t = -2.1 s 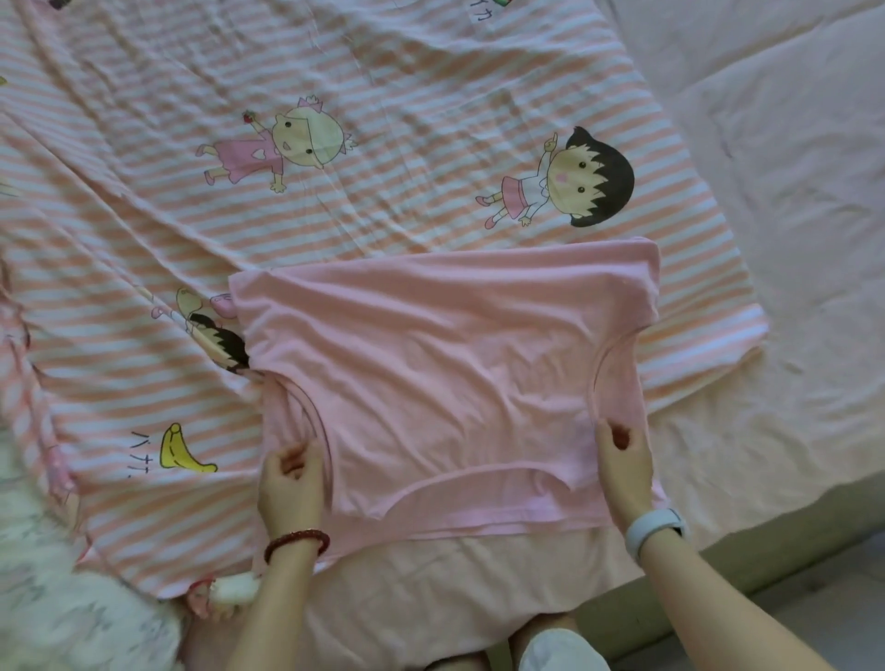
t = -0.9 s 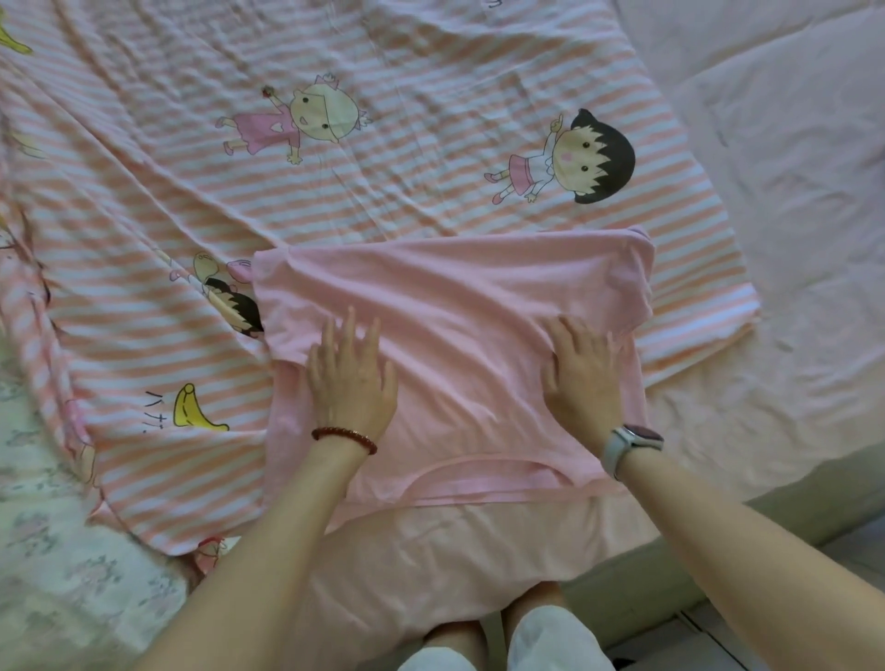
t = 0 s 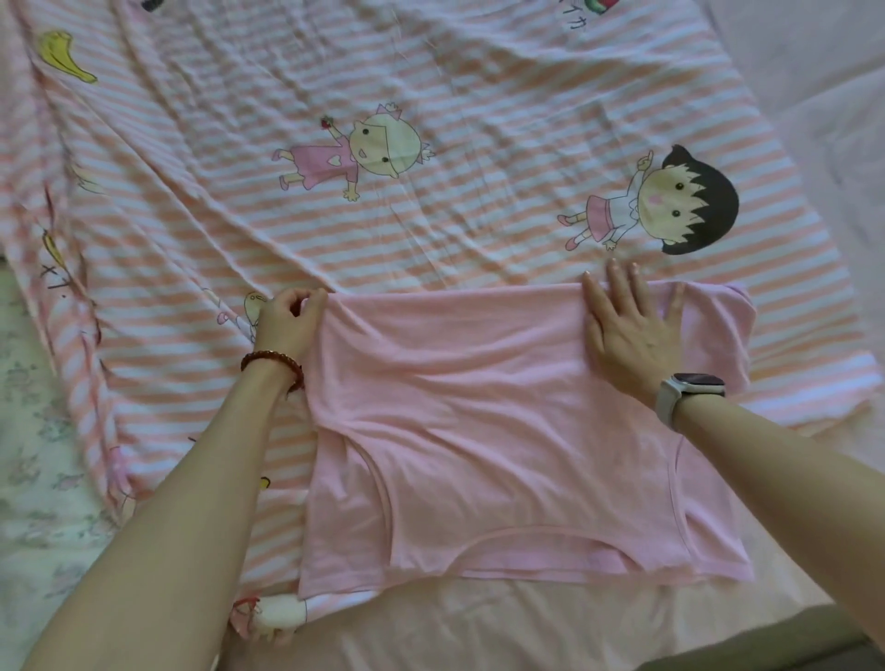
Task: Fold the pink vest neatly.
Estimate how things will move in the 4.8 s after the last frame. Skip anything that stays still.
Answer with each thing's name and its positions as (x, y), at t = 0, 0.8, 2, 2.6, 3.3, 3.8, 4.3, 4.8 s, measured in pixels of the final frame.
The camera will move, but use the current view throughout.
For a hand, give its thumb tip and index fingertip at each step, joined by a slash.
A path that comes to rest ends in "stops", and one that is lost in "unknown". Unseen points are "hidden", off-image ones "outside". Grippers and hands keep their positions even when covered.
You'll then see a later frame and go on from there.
pink vest: (526, 429) (523, 434) (501, 387) (520, 354) (624, 390) (609, 380) (556, 342) (527, 371)
left hand: (320, 284)/(321, 294) (348, 286)/(344, 289) (486, 453)/(466, 404) (643, 304)/(628, 287) (758, 214)/(752, 220) (753, 215)/(750, 196) (722, 334)/(727, 277) (620, 436)/(616, 373)
right hand: (589, 314)/(586, 272) (723, 292)/(717, 294) (691, 453)/(684, 431) (745, 308)/(737, 326) (734, 328)/(742, 326) (736, 385)/(735, 376) (684, 485)/(699, 508) (730, 387)/(731, 375)

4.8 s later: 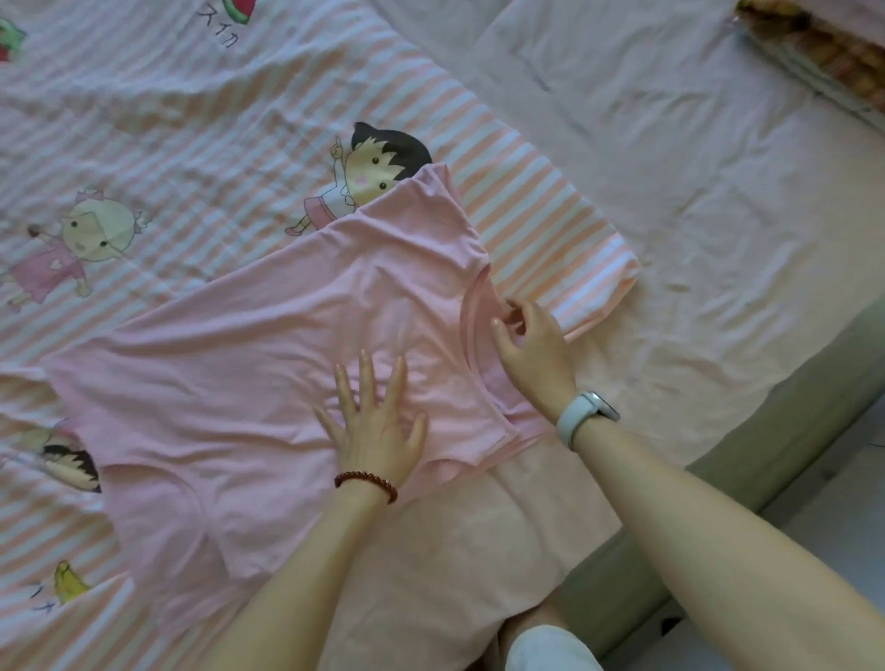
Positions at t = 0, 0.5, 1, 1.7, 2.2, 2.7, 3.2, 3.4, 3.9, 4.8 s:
pink vest: (297, 387) (295, 394) (178, 486) (182, 469) (196, 457) (188, 467) (205, 451) (187, 461) (181, 474) (200, 449)
left hand: (424, 405)/(398, 350) (391, 426)/(387, 381) (147, 529)/(188, 507) (150, 504)/(196, 490) (196, 525)/(197, 536) (164, 556)/(177, 551) (213, 528)/(207, 560) (197, 543)/(175, 586) (140, 590)/(152, 583) (149, 575)/(166, 574)
right hand: (492, 322)/(500, 308) (448, 274)/(459, 285) (80, 470)/(78, 441) (238, 552)/(223, 564) (266, 558)/(256, 519) (201, 484)/(199, 459) (86, 352)/(97, 335) (78, 345)/(93, 336) (17, 352)/(21, 335) (303, 541)/(299, 516)

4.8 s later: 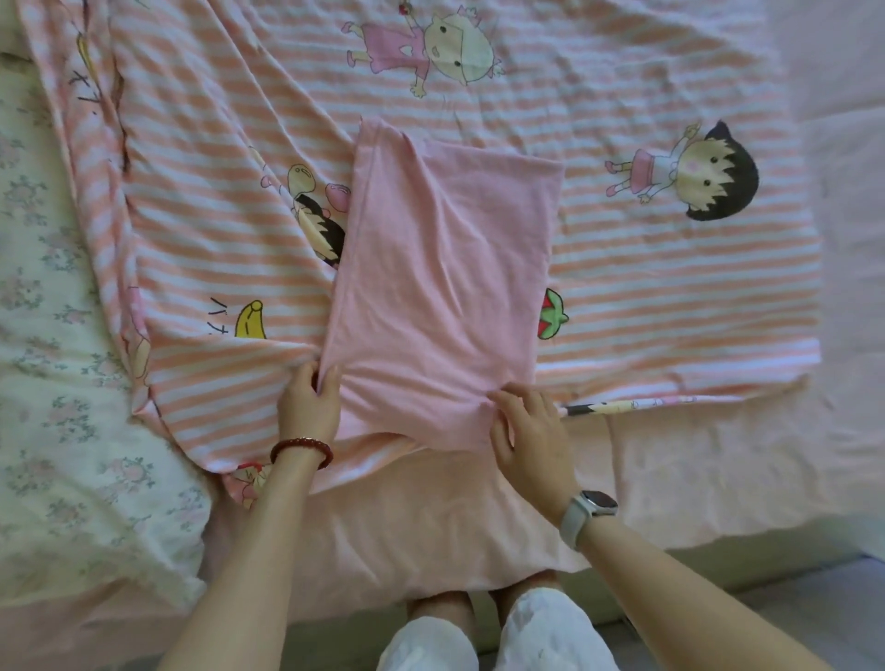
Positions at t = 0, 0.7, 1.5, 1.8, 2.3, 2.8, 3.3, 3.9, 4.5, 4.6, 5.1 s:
pink vest: (442, 288) (476, 322) (472, 323) (468, 318) (468, 316) (471, 318) (469, 322) (477, 163) (475, 220) (472, 238) (469, 241)
left hand: (332, 362)/(329, 370) (377, 422)/(385, 435) (372, 169)/(360, 187) (336, 176)/(338, 190) (384, 236)/(358, 246) (435, 207)/(421, 153) (384, 188)/(380, 175) outside (379, 274)/(386, 271) (387, 304)/(394, 296) (453, 242)/(445, 198)
right hand: (499, 413)/(489, 391) (588, 393)/(594, 403) (535, 166)/(554, 165) (557, 167)/(553, 170) (499, 250)/(484, 214) (531, 197)/(524, 156) (537, 173)/(532, 174) outside (575, 275)/(568, 274) (571, 295)/(562, 293) (495, 221)/(480, 172)

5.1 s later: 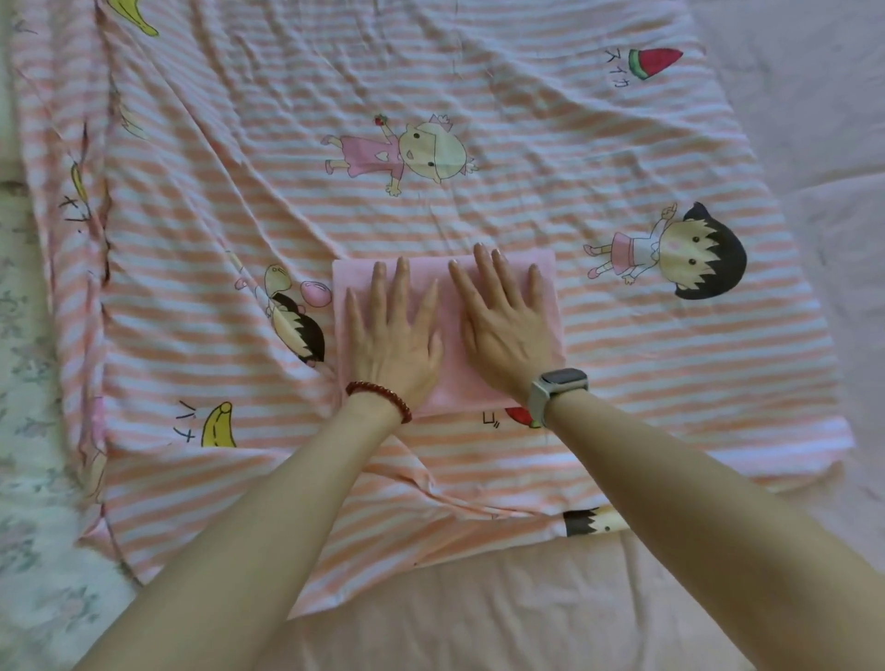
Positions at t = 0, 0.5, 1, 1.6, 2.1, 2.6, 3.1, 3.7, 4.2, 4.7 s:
pink vest: (448, 332) (449, 328) (475, 411) outside outside outside outside outside outside outside
left hand: (431, 334)/(423, 288) (359, 313)/(329, 276) (382, 359)/(361, 319) outside/(793, 645) outside outside outside outside outside outside
right hand: (474, 311)/(457, 263) (545, 307)/(560, 282) (578, 372)/(579, 361) outside outside outside outside outside outside outside

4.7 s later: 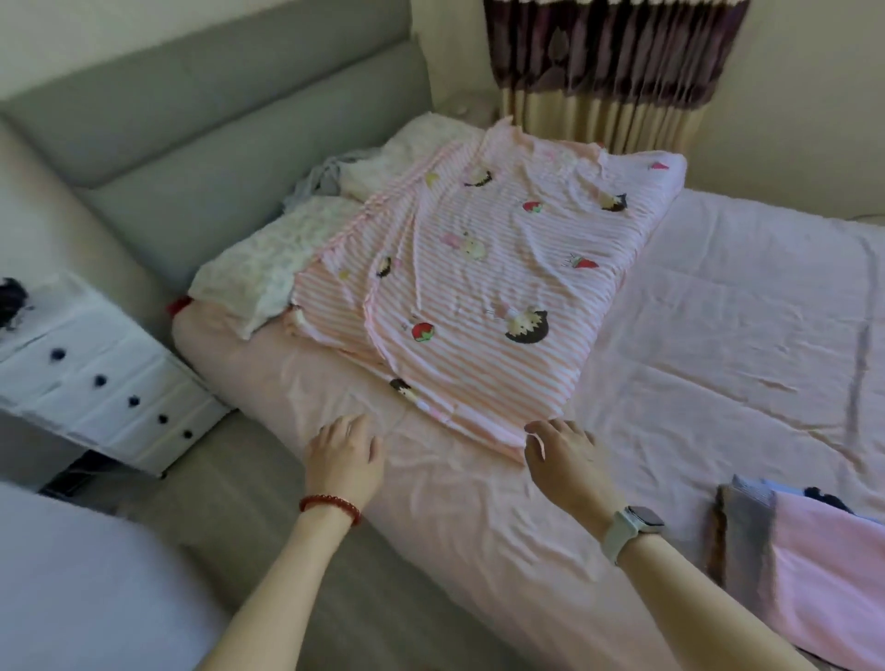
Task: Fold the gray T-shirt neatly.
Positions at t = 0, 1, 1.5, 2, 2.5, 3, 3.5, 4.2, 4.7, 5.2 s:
gray T-shirt with dog print: (325, 177) (325, 177) (325, 177) (322, 173) (310, 178) (341, 241) (393, 316) (395, 310) (391, 315) (317, 273)
left hand: (373, 444)/(370, 445) (175, 261)/(176, 256) (239, 216)/(244, 210) (266, 233)/(272, 231) (268, 234)/(272, 228) (313, 251)/(322, 233) (369, 330)/(384, 321) (399, 267)/(404, 263) (389, 265)/(384, 268) (278, 201)/(293, 232)
right hand: (532, 428)/(522, 418) (255, 258)/(261, 256) (267, 199)/(276, 197) (289, 199)/(301, 209) (308, 202)/(304, 206) (373, 241)/(380, 254) (408, 361)/(429, 343) (432, 304)/(449, 299) (447, 322)/(450, 324) (355, 264)/(353, 268)

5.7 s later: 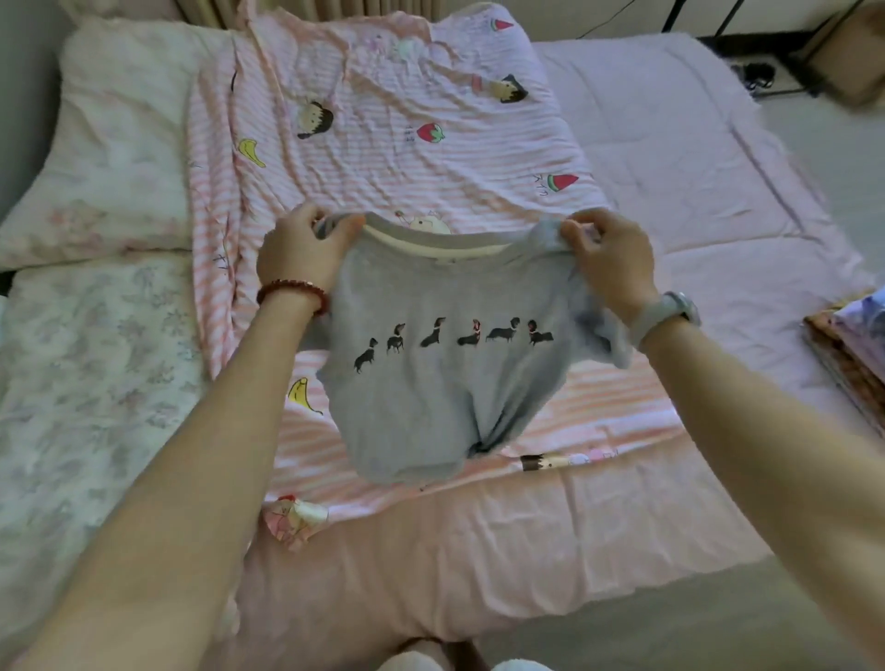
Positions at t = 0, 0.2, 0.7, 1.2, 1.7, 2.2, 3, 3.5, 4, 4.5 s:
gray T-shirt with dog print: (440, 353) (429, 368) (427, 370) (433, 398) (435, 390) (439, 399) (450, 428) (459, 425) (468, 420) (470, 414)
left hand: (359, 212)/(343, 234) (328, 237)/(306, 230) (384, 453)/(382, 467) (373, 477)/(367, 489) (372, 502)/(363, 520) (364, 513)/(363, 537) (375, 458)/(366, 447) (497, 318)/(494, 301) (532, 314)/(525, 317) (533, 298)/(540, 298)
right hand: (566, 218)/(568, 213) (538, 238)/(552, 213) (485, 434)/(484, 445) (525, 461)/(542, 457) (498, 481)/(524, 470) (543, 498)/(534, 493) (568, 424)/(563, 419) (545, 360)/(551, 362) (562, 354)/(567, 364) (573, 357)/(575, 357)

